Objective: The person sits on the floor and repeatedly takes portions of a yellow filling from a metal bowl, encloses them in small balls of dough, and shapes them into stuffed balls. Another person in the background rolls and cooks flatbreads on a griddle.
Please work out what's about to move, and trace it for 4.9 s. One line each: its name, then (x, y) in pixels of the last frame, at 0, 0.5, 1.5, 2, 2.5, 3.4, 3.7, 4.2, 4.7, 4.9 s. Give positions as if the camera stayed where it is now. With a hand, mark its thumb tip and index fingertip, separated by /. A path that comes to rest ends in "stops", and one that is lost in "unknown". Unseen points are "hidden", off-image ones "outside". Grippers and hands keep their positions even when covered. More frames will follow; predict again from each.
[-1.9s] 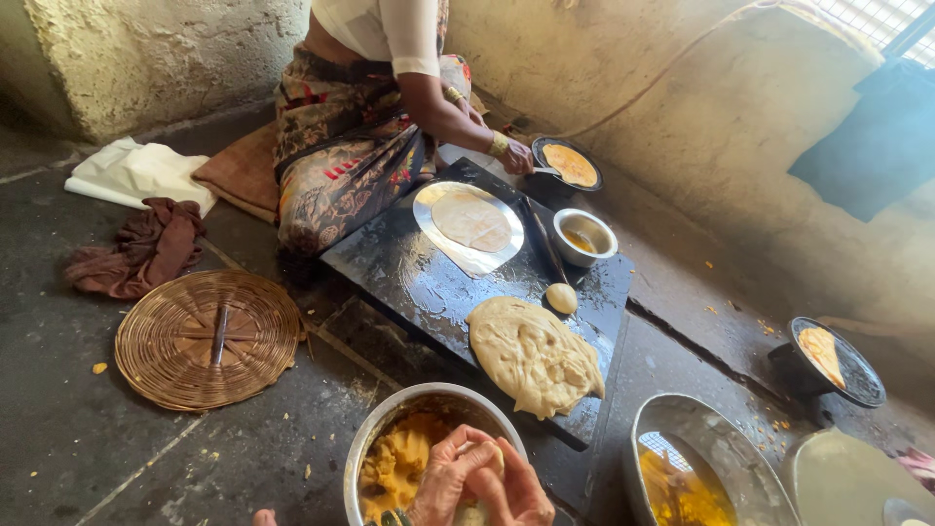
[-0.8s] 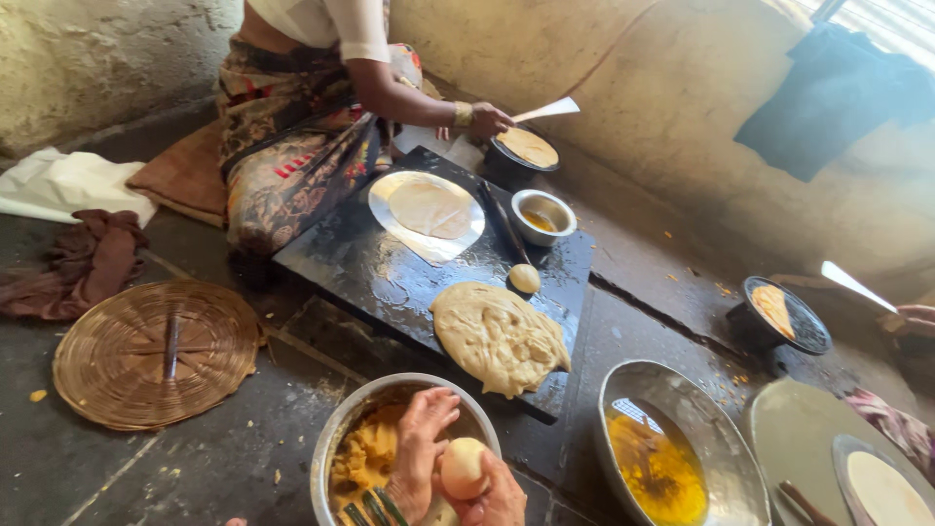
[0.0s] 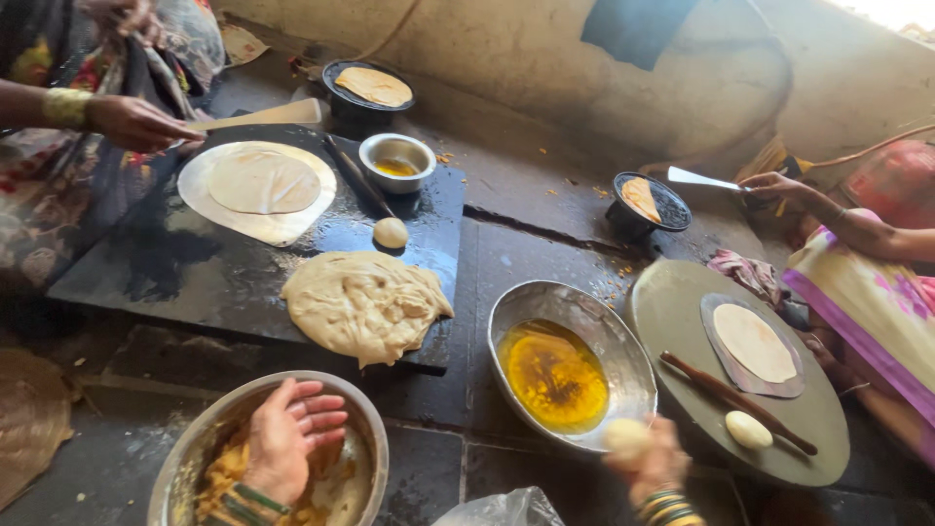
smooth stuffed dough ball: (625, 440) hidden hidden hidden hidden hidden hidden hidden hidden (725, 465)
small piece of pale dough: hidden hidden hidden hidden hidden (392, 403) (359, 403) (340, 415) (308, 445) (302, 461)
left hand: (288, 384)/(318, 392) (196, 397)/(230, 406) (212, 396)/(242, 394) (229, 411)/(257, 412) (236, 418)/(264, 420) (287, 390)/(312, 396) (319, 428)/(331, 398) (309, 414)/(315, 419) (297, 420)/(288, 407) (300, 420)/(293, 399)
right hand: (656, 419)/(645, 421) (729, 401)/(715, 408) (445, 316)/(444, 303) (426, 335)/(437, 305) (432, 319)/(439, 318) (416, 370)/(390, 385) (375, 411)/(368, 395) (387, 412)/(389, 398) (326, 441)/(318, 424) (332, 438)/(328, 433)

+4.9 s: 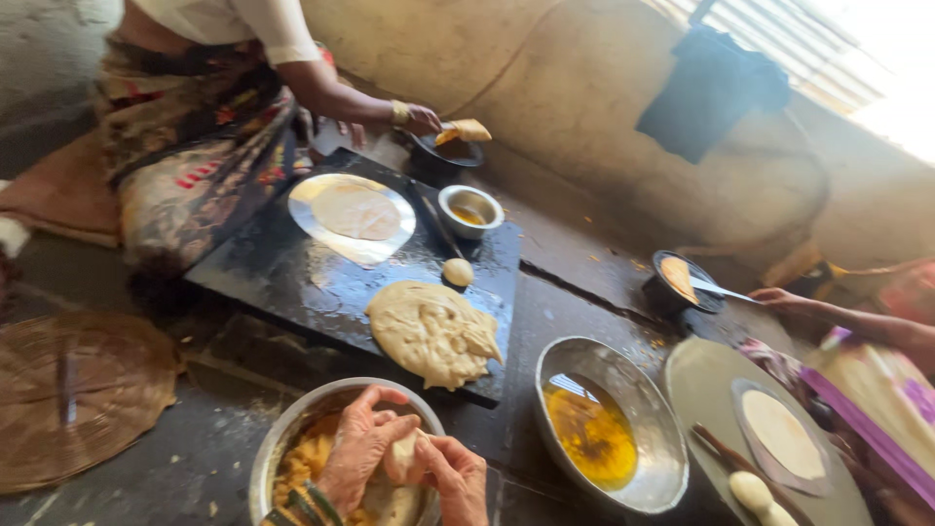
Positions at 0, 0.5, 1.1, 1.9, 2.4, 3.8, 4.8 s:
small piece of pale dough: (405, 454) (431, 436) (422, 440) (417, 426) (412, 426) (414, 431) (406, 437)
left hand: (417, 416)/(407, 398) (423, 429)/(427, 434) (423, 411)/(425, 427) (417, 414)/(415, 413) (411, 412)/(410, 419) (408, 424)/(403, 407) (334, 380)/(400, 376)
right hand: (426, 440)/(418, 437) (444, 437)/(449, 418) (446, 429)/(435, 422) (435, 418)/(438, 408) (419, 429)/(432, 411) (436, 424)/(435, 416) (378, 448)/(375, 420)

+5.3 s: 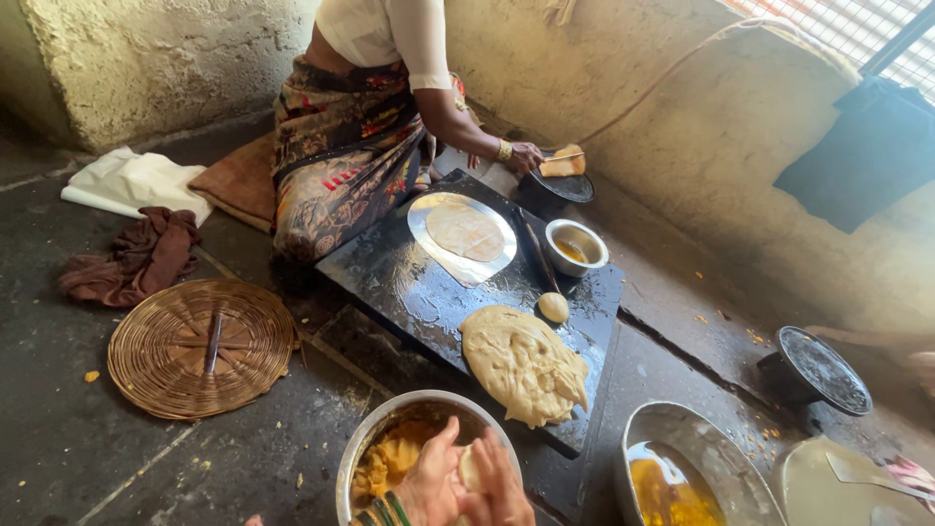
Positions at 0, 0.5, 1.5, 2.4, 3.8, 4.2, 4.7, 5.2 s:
small piece of pale dough: (470, 468) (465, 459) (461, 430) hidden (420, 399) (421, 396) (421, 398) (422, 404)
left hand: (453, 413)/(499, 442) (472, 450)/(480, 440) (423, 394)/(465, 409) (440, 398)/(459, 402) (403, 360)/(435, 373) (403, 359)/(436, 370) (404, 360)/(434, 372) (406, 367)/(436, 378)
right hand: (471, 489)/(494, 446) (670, 458)/(672, 452) (450, 462)/(450, 430) (454, 472)/(448, 430) (441, 492)/(441, 483) (441, 502)/(442, 492) (440, 500)/(444, 490) (445, 500)/(452, 489)

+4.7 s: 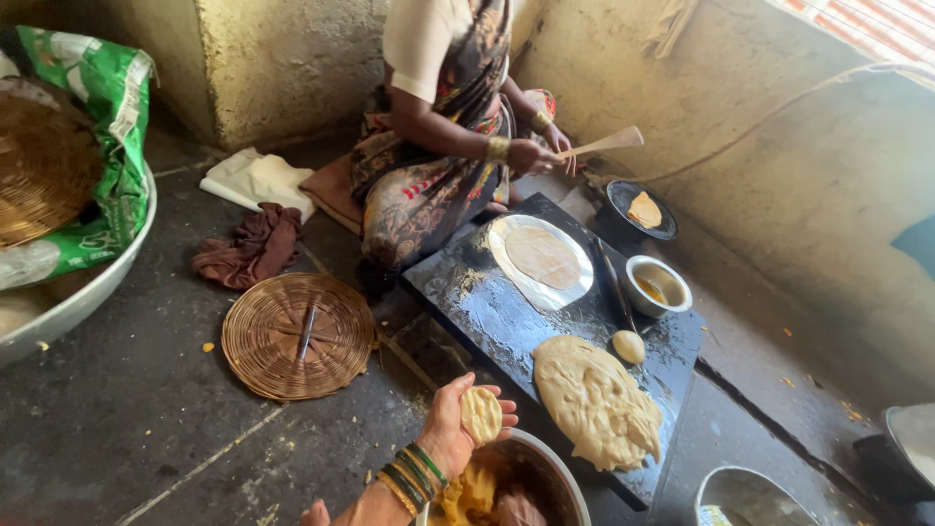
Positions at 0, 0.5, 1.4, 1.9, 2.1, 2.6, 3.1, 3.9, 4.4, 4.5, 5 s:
small piece of pale dough: (481, 413) (481, 420) (486, 422) (486, 421) (488, 420) (484, 424) (481, 430) (488, 439) (500, 448) stops
left hand: (468, 374)/(497, 391) (470, 380)/(498, 396) (476, 382)/(502, 398) (476, 381)/(502, 398) (477, 381)/(504, 397) (477, 385)/(502, 402) (476, 391)/(500, 407) (487, 397)/(510, 416) (502, 410)/(517, 424) stops
right hand: (485, 520)/(489, 510) (490, 521)/(497, 511) outside outside outside outside outside (502, 515)/(498, 517) (537, 502)/outside (551, 497)/outside (554, 495)/(527, 502)

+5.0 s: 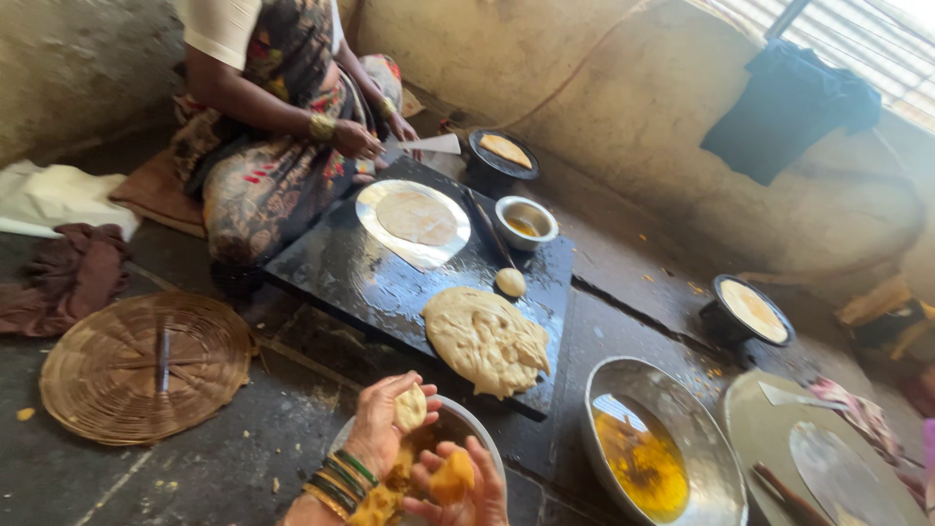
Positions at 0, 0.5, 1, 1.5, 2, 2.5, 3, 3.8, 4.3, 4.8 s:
small piece of pale dough: (409, 408) (412, 404) (409, 406) (412, 419) (415, 431) (413, 437) (411, 443) (408, 440) (427, 430) (419, 436)
lump of yellow filling: (451, 476) (429, 482) (440, 447) hidden hidden hidden (420, 439) (416, 436) hidden hidden
left hand: (409, 377)/(418, 380) (422, 388)/(426, 380) (410, 374)/(423, 376) (415, 400)/(441, 403) (430, 431)/(423, 406) (419, 410)/(439, 420) (400, 417)/(417, 422) (392, 401)/(420, 404) (384, 382)/(441, 383) (411, 413)/(428, 426)
right hand: (469, 438)/(447, 453) (426, 468)/(425, 462) (453, 450)/(459, 431) (431, 440)/(443, 412) (427, 449)/(432, 414) (416, 470)/(418, 436) (425, 461)/(430, 432) (413, 455)/(416, 432) (444, 448)/(438, 424) (417, 469)/(414, 442)

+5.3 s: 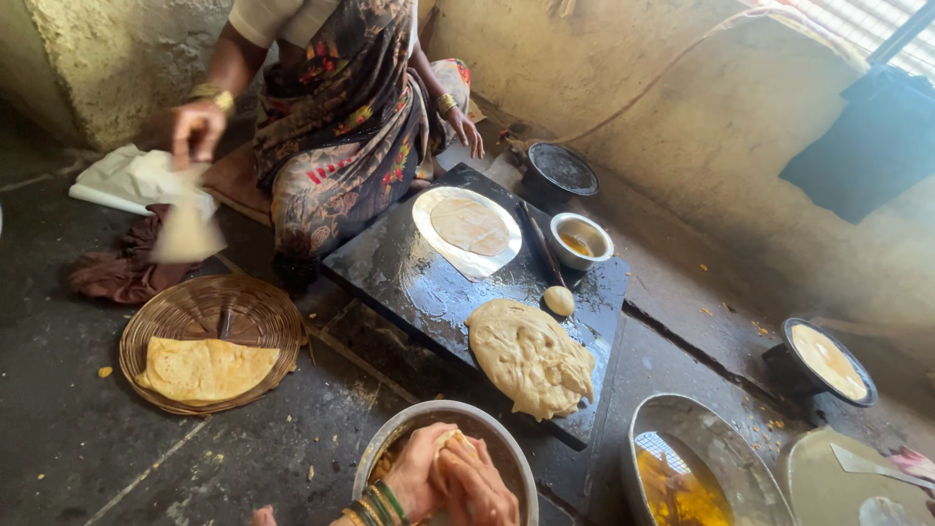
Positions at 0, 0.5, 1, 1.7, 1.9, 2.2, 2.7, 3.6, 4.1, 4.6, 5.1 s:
small piece of pale dough: (447, 441) (464, 448) (453, 451) (484, 473) (459, 477) (475, 492) (466, 489) (471, 487) (468, 481) (468, 490) (471, 499)
lump of yellow filling: hidden hidden (458, 450) (494, 474) (492, 482) (488, 493) (475, 486) (477, 487) (477, 476) (480, 481) hidden
left hand: (455, 417)/(472, 432) (436, 396)/(484, 420) (443, 425)/(464, 443) (456, 416)/(507, 451) (437, 426)/(467, 423) (451, 416)/(506, 446) (441, 427)/(503, 441) (443, 431)/(499, 455) (440, 417)/(502, 438) (444, 414)/(507, 441) (454, 430)/(520, 465)
right hand: (450, 467)/(449, 452) (473, 466)/(467, 447) (444, 477)/(444, 457) (470, 457)/(513, 420) (467, 470)/(500, 436) (474, 462)/(481, 426) (476, 486)/(523, 428) (441, 468)/(464, 438) (454, 506)/(481, 468) (466, 500)/(479, 482) (458, 496)/(500, 447)

